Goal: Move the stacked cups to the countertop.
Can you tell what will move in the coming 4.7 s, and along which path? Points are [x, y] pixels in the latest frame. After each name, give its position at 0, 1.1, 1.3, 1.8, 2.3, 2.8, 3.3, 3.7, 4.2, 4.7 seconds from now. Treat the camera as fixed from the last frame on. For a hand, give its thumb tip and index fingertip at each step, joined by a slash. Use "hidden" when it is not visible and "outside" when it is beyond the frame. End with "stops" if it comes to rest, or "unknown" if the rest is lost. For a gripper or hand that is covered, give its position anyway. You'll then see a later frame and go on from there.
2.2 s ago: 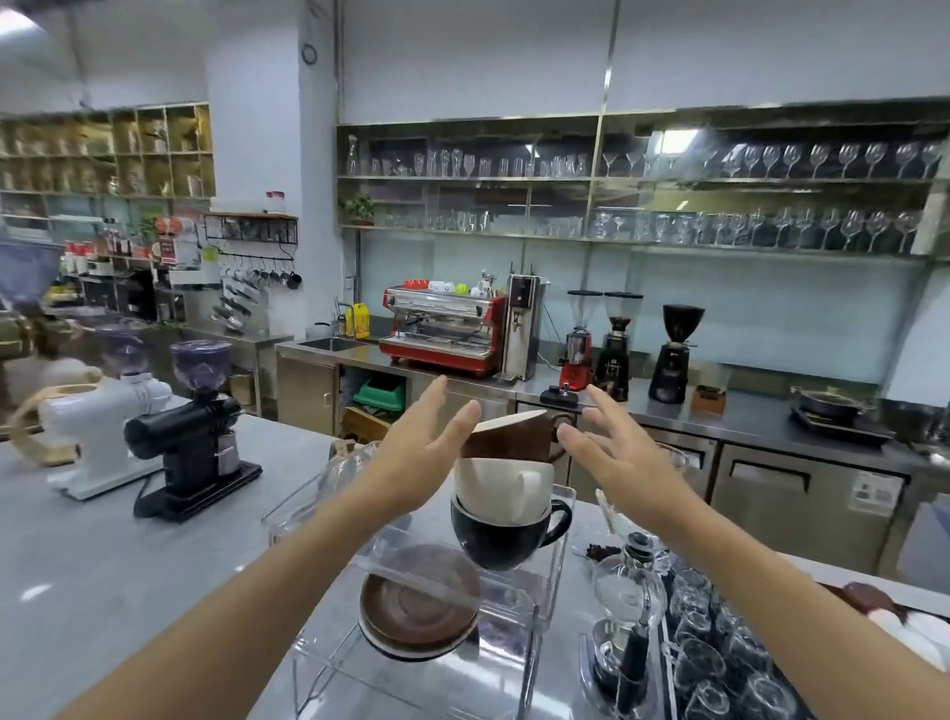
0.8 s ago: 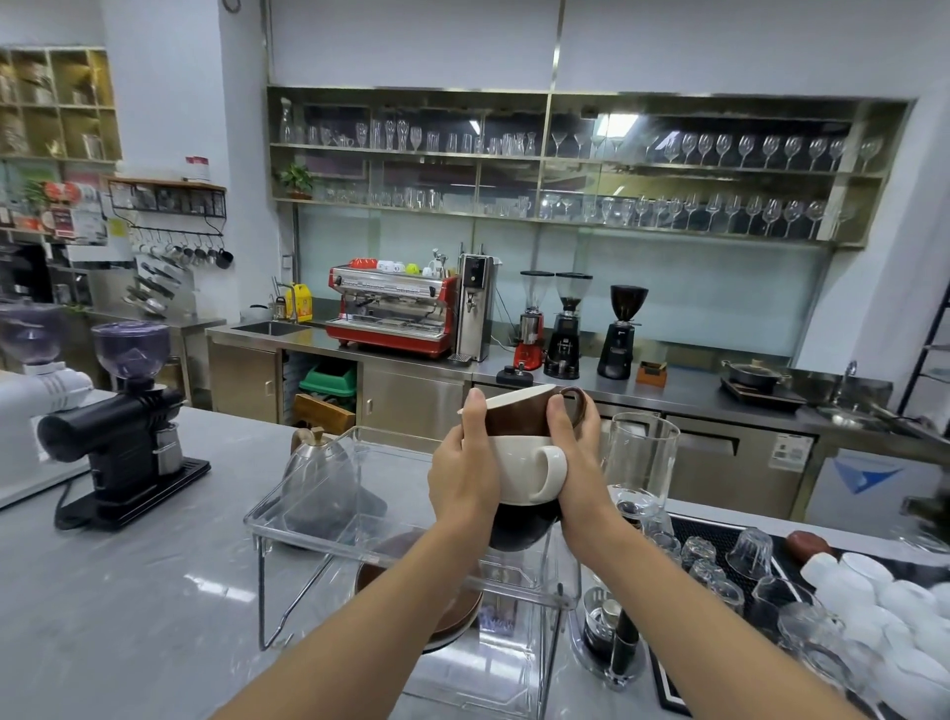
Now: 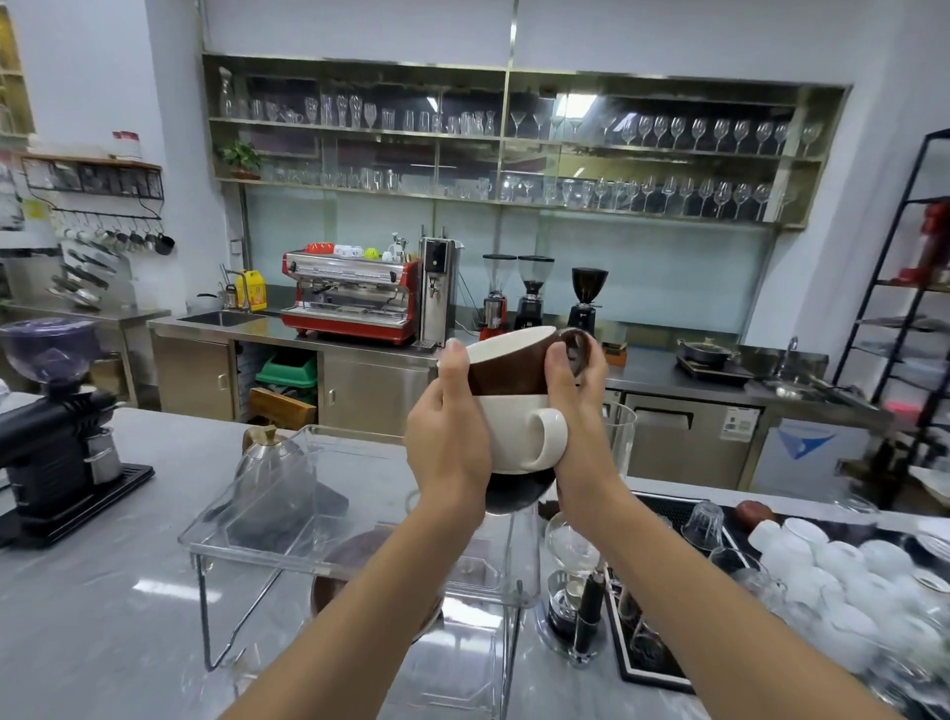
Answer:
brown cup with white interior: [512, 365] [698, 500] [678, 536] [643, 613] [632, 643] [626, 649] stops
white cup: [515, 432] [698, 574] [682, 613] [649, 689] outside outside outside outside [627, 715] [627, 715]
black cup: [515, 490] [693, 627] [676, 662] outside outside outside outside outside outside outside
left hand: [452, 340]/[501, 379] [658, 479]/[676, 485] [636, 527]/[652, 526] [603, 601]/[614, 607] [590, 638]/[599, 648] [580, 647]/[595, 657] [573, 650]/[589, 655] [578, 648]/[589, 653] outside/[592, 705] outside
right hand: [554, 349]/[568, 327] [746, 496]/[738, 458] [731, 537]/[719, 496] [698, 612]/[683, 572] [683, 641]/[669, 606] [676, 649]/[666, 612] [671, 651]/[662, 617] [656, 653]/[642, 626] outside/[696, 718] outside

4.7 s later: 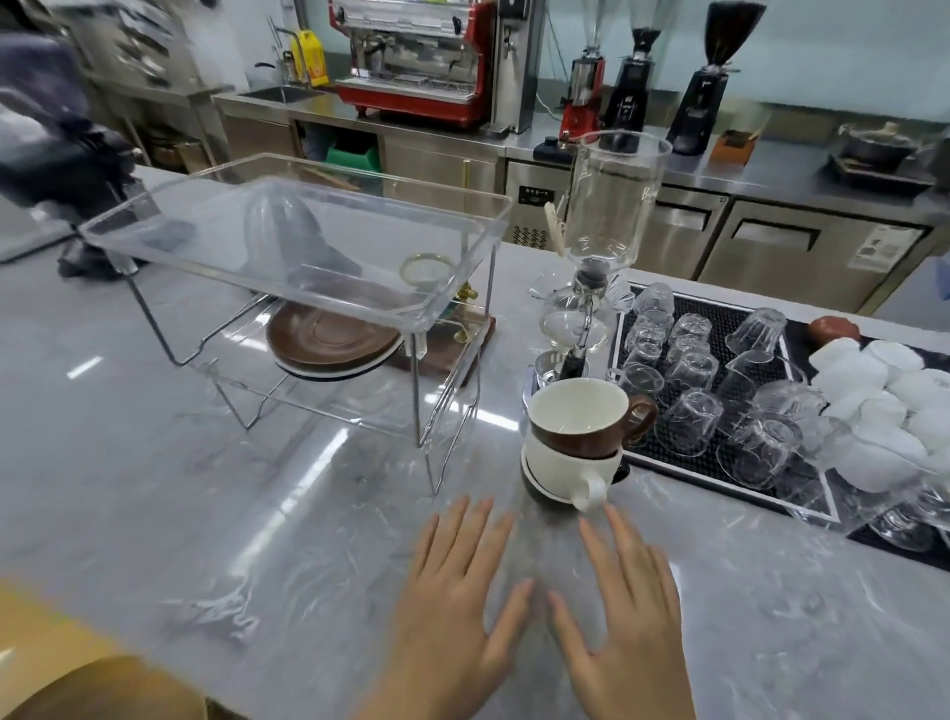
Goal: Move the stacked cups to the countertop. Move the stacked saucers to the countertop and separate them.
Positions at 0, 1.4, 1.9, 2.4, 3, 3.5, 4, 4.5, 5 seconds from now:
brown saucer: [335, 327] [335, 327] [335, 327] [333, 325] [332, 326] [318, 329] [285, 363] [250, 437] [273, 515]
white saucer: [331, 373] [331, 373] [331, 373] [334, 388] [332, 390] [316, 395] [286, 440] [249, 524] [261, 612]
left hand: [523, 584]/[508, 518] [225, 482]/[221, 409] [240, 345]/[246, 297] [267, 282]/[290, 267] [242, 272]/[237, 245] [205, 272]/[284, 272] [130, 300]/[242, 308] [70, 378]/[200, 381] [96, 456]/[217, 456]
right hand: [553, 591]/[576, 526] [240, 486]/[290, 406] [295, 346]/[334, 292] [352, 316]/[367, 279] [397, 323]/[374, 334] [371, 272]/[347, 268] [332, 314]/[347, 303] [300, 406]/[335, 377] [347, 491]/[357, 455]

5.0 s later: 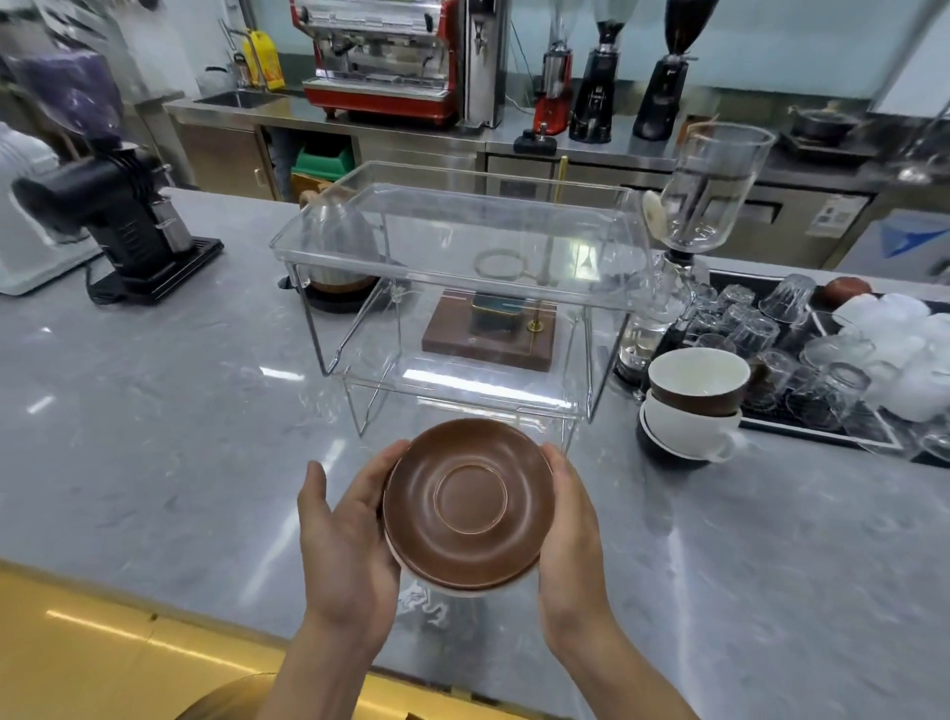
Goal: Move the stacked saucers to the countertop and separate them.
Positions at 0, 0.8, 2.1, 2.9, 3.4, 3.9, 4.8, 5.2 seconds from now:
brown saucer: [469, 500] [643, 567] [829, 503] [814, 475] [810, 473] [806, 472] [818, 471] [818, 470]
white saucer: [468, 591] [646, 648] [897, 540] [887, 502] [892, 504] [896, 511] [894, 481] [894, 481]
left hand: [319, 461]/[412, 451] [532, 480]/[594, 500] [763, 460]/[782, 449] [764, 460]/[772, 429] [762, 459]/[770, 427] [761, 459]/[753, 433] [758, 480]/[765, 473] [787, 478]/[780, 499]
right hand: [562, 464]/[544, 435] [742, 559]/[715, 532] [904, 485]/[874, 465] [884, 458]/[860, 436] [879, 458]/[854, 439] [880, 456]/[855, 437] [889, 484]/[888, 467] [876, 487]/[897, 519]

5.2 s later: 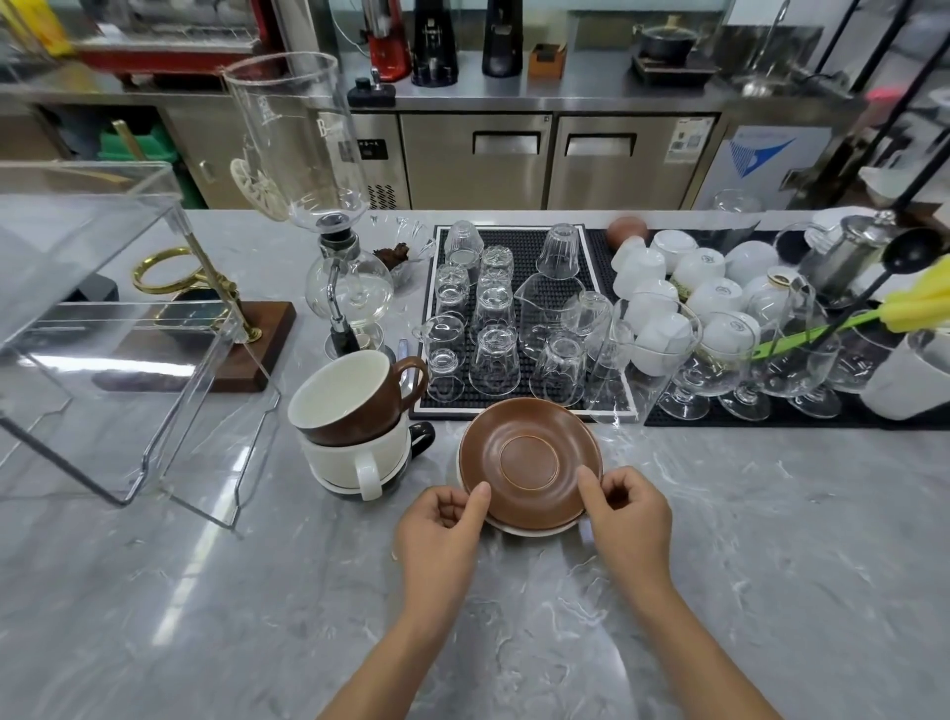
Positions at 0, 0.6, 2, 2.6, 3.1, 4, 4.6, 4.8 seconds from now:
brown saucer: [528, 462] [528, 462] [353, 623] [319, 637] [315, 638] [301, 639] stops
white saucer: [527, 531] [527, 531] [527, 531] [527, 531] [527, 531] [527, 531] [527, 531] [528, 446]
left hand: [481, 484]/[474, 510] [490, 496]/[475, 532] [290, 698]/outside [256, 712]/outside [256, 712]/outside [390, 585]/[348, 655] [467, 482]/[444, 533] [474, 475]/[446, 526]
right hand: [582, 471]/[599, 505] [585, 482]/[604, 514] [411, 627]/[444, 676] [375, 630]/[403, 676] [368, 627]/[404, 666] [518, 562]/[562, 616] [581, 486]/[619, 533] [587, 473]/[624, 518]

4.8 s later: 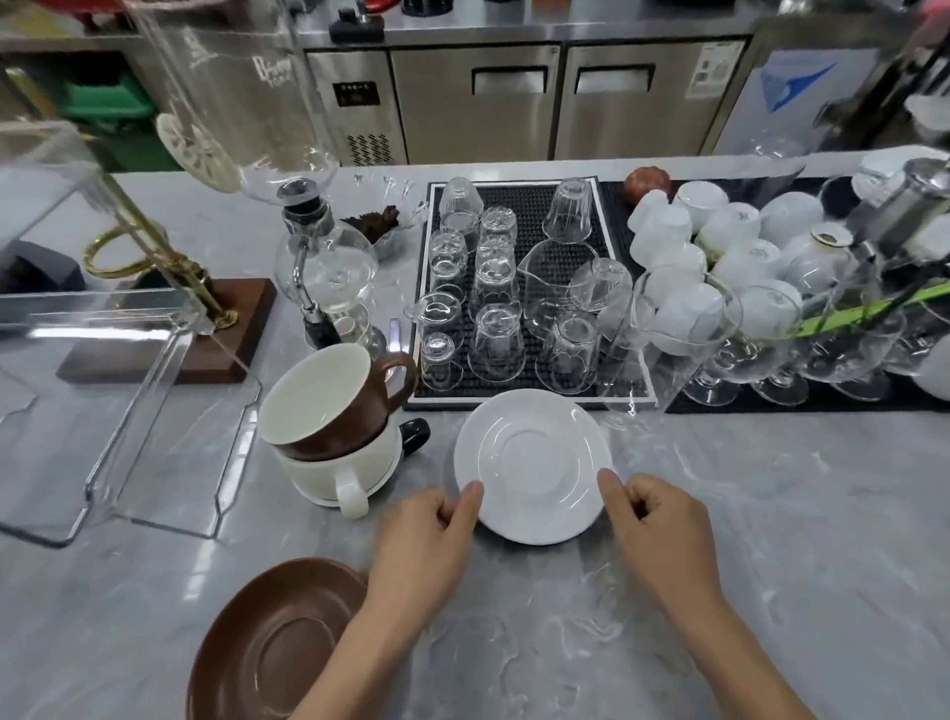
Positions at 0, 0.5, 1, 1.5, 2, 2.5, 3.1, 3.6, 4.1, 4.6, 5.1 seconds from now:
white saucer: [533, 465] [532, 466] [533, 467] [536, 470] [548, 497] [553, 601] [537, 650] [532, 636] [532, 630] [535, 632] [539, 622]
left hand: [473, 479]/[443, 537] [480, 482]/[446, 533] [478, 489]/[449, 538] [483, 496]/[456, 542] [489, 545]/[456, 604] [487, 675]/outside outside outside outside outside [399, 661]/[367, 706]
right hand: [601, 475]/[641, 524] [587, 476]/[624, 522] [590, 479]/[626, 522] [599, 480]/[626, 526] [620, 520]/[659, 581] [630, 645]/outside [612, 695]/outside [600, 681]/outside [597, 675]/outside [593, 668]/outside [512, 615]/[560, 668]

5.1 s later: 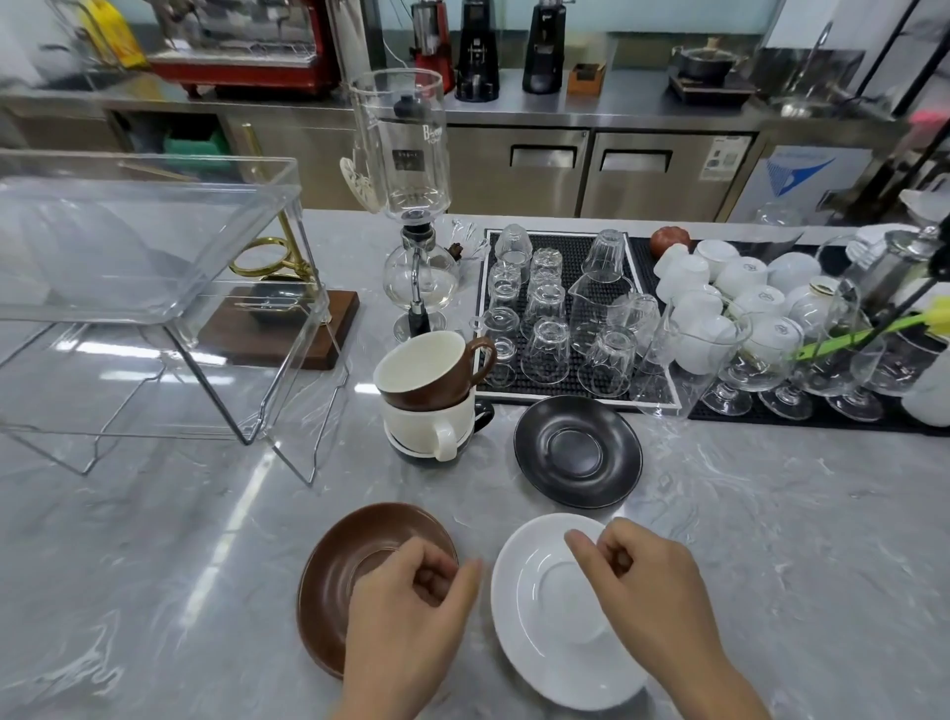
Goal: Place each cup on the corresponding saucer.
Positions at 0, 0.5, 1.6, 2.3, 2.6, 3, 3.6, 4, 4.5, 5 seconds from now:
brown cup with white interior: [425, 370] [425, 370] [424, 372] [408, 364] [380, 385] [348, 454] [354, 540] [362, 563] [372, 569] [373, 569]
left hand: [479, 568]/[456, 594] [430, 464]/[405, 444] [442, 401]/[381, 346] [434, 411]/[362, 330] [411, 444]/[328, 348] [378, 535]/[297, 420] [378, 627]/[314, 498] [386, 647]/[332, 519] [392, 651]/[333, 516] [389, 645]/[328, 510]
right hand: [571, 535]/[610, 579] [516, 462]/[523, 436] [496, 358]/[481, 340] [492, 351]/[474, 332] [473, 372]/[457, 344] [450, 439]/[430, 420] [445, 524]/[424, 521] [453, 548]/[432, 550] [458, 563]/[440, 557] [451, 567]/[441, 561]

